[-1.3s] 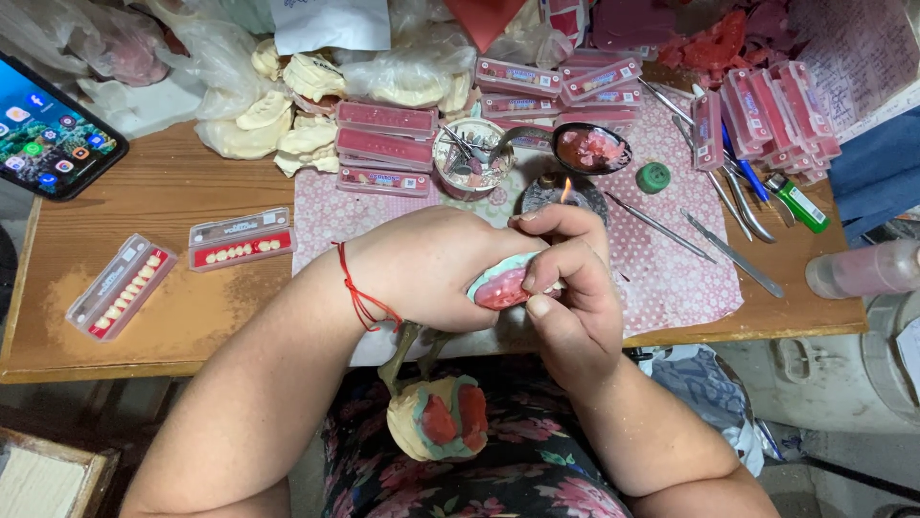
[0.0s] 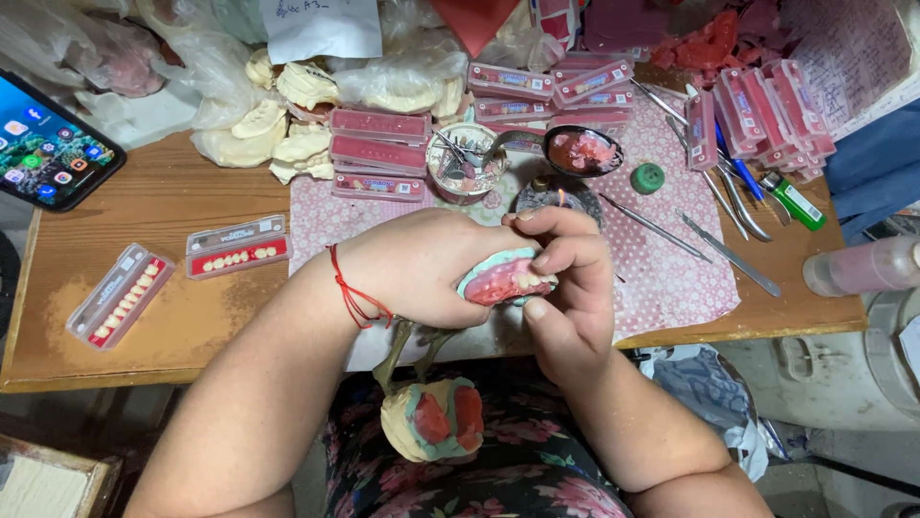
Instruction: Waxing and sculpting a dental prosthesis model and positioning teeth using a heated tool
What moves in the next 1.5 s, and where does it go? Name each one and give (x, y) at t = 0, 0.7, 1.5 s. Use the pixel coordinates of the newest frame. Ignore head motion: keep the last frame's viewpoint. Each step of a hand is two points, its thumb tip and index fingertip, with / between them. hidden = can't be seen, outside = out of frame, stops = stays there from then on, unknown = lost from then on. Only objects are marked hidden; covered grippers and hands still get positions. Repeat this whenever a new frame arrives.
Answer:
dental articulator with plaster and wax denture models: (503, 281) (483, 227) (496, 333)
left hand: (490, 307)/(521, 278) (488, 264)/(533, 207) (456, 267)/(541, 246)
right hand: (531, 301)/(543, 270) (549, 352)/(603, 323) (489, 414)/(536, 229)

